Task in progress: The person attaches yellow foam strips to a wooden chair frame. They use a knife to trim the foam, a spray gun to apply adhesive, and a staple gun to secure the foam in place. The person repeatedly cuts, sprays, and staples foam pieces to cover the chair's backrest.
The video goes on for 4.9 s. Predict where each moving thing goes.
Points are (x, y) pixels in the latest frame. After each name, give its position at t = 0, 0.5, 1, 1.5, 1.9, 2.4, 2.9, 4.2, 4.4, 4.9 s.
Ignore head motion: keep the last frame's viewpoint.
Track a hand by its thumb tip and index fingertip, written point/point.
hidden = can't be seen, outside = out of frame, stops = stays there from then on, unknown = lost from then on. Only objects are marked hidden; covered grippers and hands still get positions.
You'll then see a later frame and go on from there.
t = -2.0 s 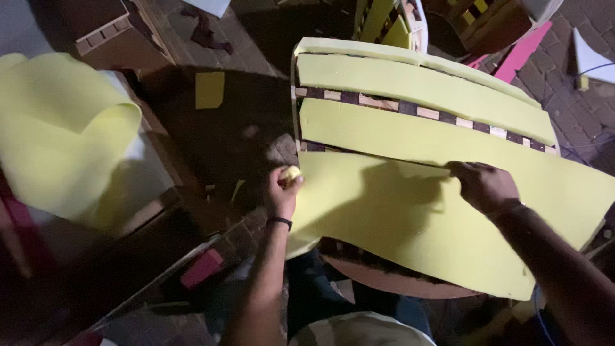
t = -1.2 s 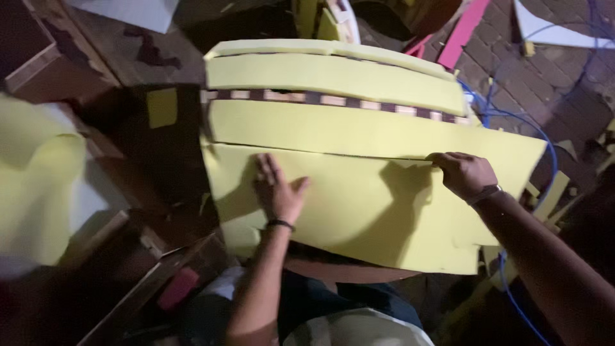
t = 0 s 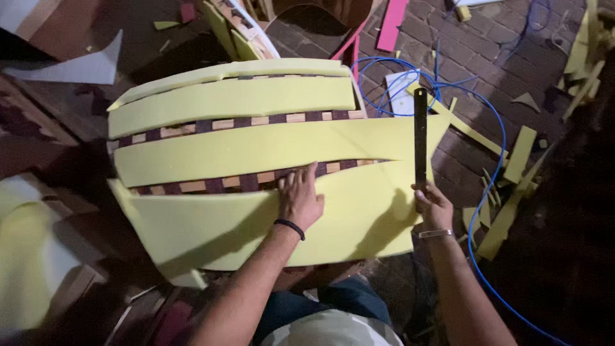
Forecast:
large yellow foam sheet: (279, 226) (311, 231) (311, 231) (311, 231) (311, 231) (319, 225) (327, 239) (263, 242) (258, 249) (277, 258)
long knife blade: (420, 144) (441, 146) (371, 163) (363, 152) (379, 215) (435, 124) (482, 183) (433, 183) (444, 218) (475, 242)
left hand: (316, 198)/(310, 167) (346, 166)/(341, 144) (355, 155)/(354, 129) (356, 155)/(355, 131) (358, 155)/(356, 130) (357, 157)/(350, 128) (324, 145)/(307, 117) (239, 130)/(216, 100) (247, 119)/(229, 93) (251, 171)/(248, 145)
right hand: (418, 193)/(420, 183) (422, 203)/(428, 194) (370, 215)/(378, 188) (369, 206)/(373, 181) (398, 279)/(401, 245) (415, 163)/(412, 163) (446, 216)/(443, 215) (392, 229)/(391, 224) (391, 258)/(394, 250) (411, 267)/(418, 259)

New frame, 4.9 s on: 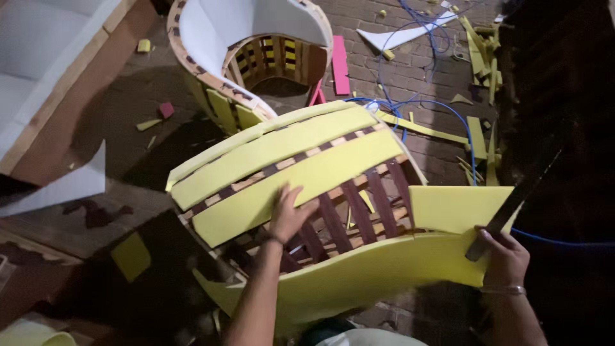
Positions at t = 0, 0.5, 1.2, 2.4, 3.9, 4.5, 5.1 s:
large yellow foam sheet: (370, 269) (452, 295) outside outside stops
long knife blade: (519, 192) outside outside outside hidden hidden hidden
metal spray gun: hidden hidden outside outside (563, 266) (459, 283) (401, 288)
blue air hose: (452, 113) (452, 113) (452, 113) (452, 113) (393, 334) (409, 320) (414, 306)
left hand: (319, 203)/(302, 186) (389, 296)/(369, 281) outside outside (486, 322)/(472, 312) (437, 341)/(422, 327) (361, 332)/(337, 310)
right hand: (481, 232)/(482, 225) (578, 266)/(576, 257) outside outside (480, 324)/(490, 269) (414, 301)/(409, 264) (389, 293)/(375, 262)

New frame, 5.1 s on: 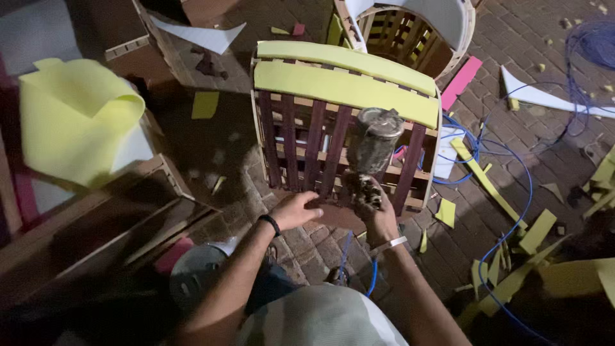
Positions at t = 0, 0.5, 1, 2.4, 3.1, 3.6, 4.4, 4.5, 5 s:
metal spray gun: (373, 154) (386, 144) (400, 150) (447, 186) (488, 196) (481, 190) (386, 146) (386, 144) (361, 134)
blue air hose: (371, 279) (343, 272) (345, 273) (369, 312) (395, 322) (399, 316) (346, 273) (345, 276) (316, 257)
left hand: (322, 213)/(317, 195) (302, 189)/(305, 183) (305, 191)/(310, 189) (326, 207)/(329, 203) (342, 214)/(341, 210) (341, 217)/(341, 214) (285, 189)/(288, 188) (283, 187)/(286, 186) (277, 178)/(280, 177)
right hand: (362, 196)/(368, 176) (367, 190)/(379, 179) (370, 196)/(393, 184) (405, 226)/(425, 216) (438, 235)/(462, 223) (436, 233)/(453, 217) (366, 197)/(383, 178) (364, 199)/(381, 181) (338, 187)/(357, 168)

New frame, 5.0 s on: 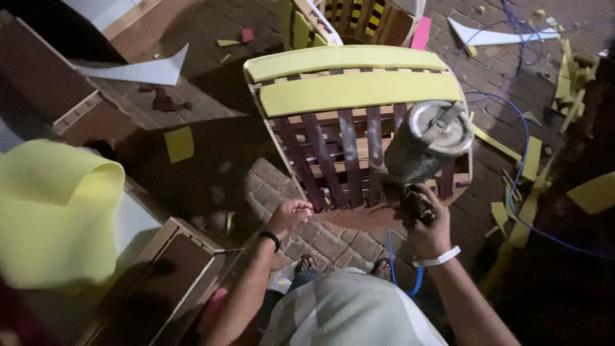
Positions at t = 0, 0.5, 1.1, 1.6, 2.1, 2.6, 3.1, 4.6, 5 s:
large yellow foam sheet: (594, 194) (594, 194) (594, 194) (594, 194) (594, 194) (594, 194) (594, 194) (599, 223) outside
metal spray gun: (426, 156) (402, 150) (388, 143) (405, 151) (540, 220) outside outside outside outside
blue air hose: (411, 291) (418, 295) (407, 284) (406, 286) (439, 330) outside (499, 333) (418, 90) (418, 90)
left hand: (309, 212)/(310, 208) (306, 211)/(306, 207) (301, 211)/(302, 207) (303, 213)/(304, 208) (345, 227)/(346, 225) (434, 241)/(431, 239) (490, 269)/(480, 264) (605, 181)/(595, 188) outside
right hand: (400, 210)/(410, 183) (395, 209)/(407, 178) (382, 200)/(388, 168) (387, 208)/(392, 184) (483, 264)/(502, 242) outside outside (613, 328)/(612, 335) outside

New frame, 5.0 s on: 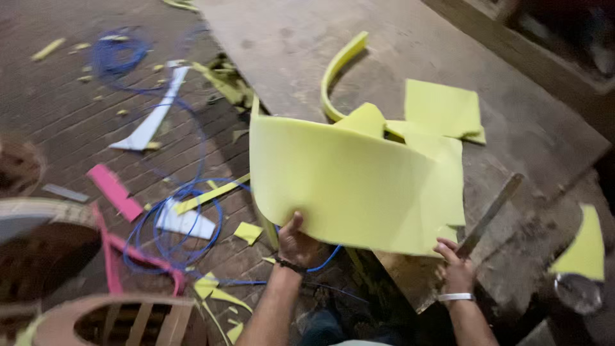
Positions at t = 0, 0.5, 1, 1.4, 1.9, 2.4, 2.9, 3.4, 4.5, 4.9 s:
large yellow foam sheet: (351, 187) outside outside outside outside outside outside outside outside outside
long knife blade: (490, 215) (332, 188) (203, 279) (174, 303) (183, 312) (196, 278) hidden hidden hidden outside
left hand: (297, 215)/(307, 198) outside outside outside outside outside outside outside outside outside
right hand: (441, 248)/(441, 243) (339, 228)/(345, 235) (231, 317)/(234, 309) (185, 323)/(189, 311) (188, 318)/(182, 308) (199, 290)/(201, 281) (199, 298)/(205, 289) (205, 286)/(214, 277) (194, 303)/(200, 287) outside

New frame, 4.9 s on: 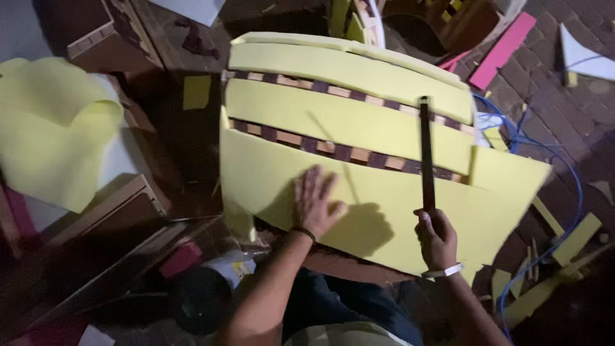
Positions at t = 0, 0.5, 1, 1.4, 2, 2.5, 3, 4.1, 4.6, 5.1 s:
large yellow foam sheet: (351, 202) (335, 202) (346, 203) (344, 205) (346, 209) (345, 209) (342, 202) (329, 207) (329, 207) (315, 192)
long knife blade: (427, 159) (454, 195) (415, 179) (428, 187) (441, 168) (544, 116) (451, 212) (429, 244) (436, 308) (543, 239)
left hand: (344, 202)/(332, 170) (388, 223)/(384, 187) (414, 216)/(395, 184) (412, 215)/(392, 184) (411, 214)/(397, 183) (412, 215)/(400, 182) (422, 215)/(431, 190) (432, 219)/(440, 191) (431, 219)/(439, 192) (405, 229)/(416, 201)
right hand: (427, 214)/(420, 212) (486, 217)/(481, 211) (463, 197)/(457, 191) (476, 209)/(470, 200) (466, 208)/(473, 194) (537, 176)/(543, 166) (445, 275)/(451, 256) (419, 294)/(433, 272) outside/(442, 329) (506, 247)/(504, 242)

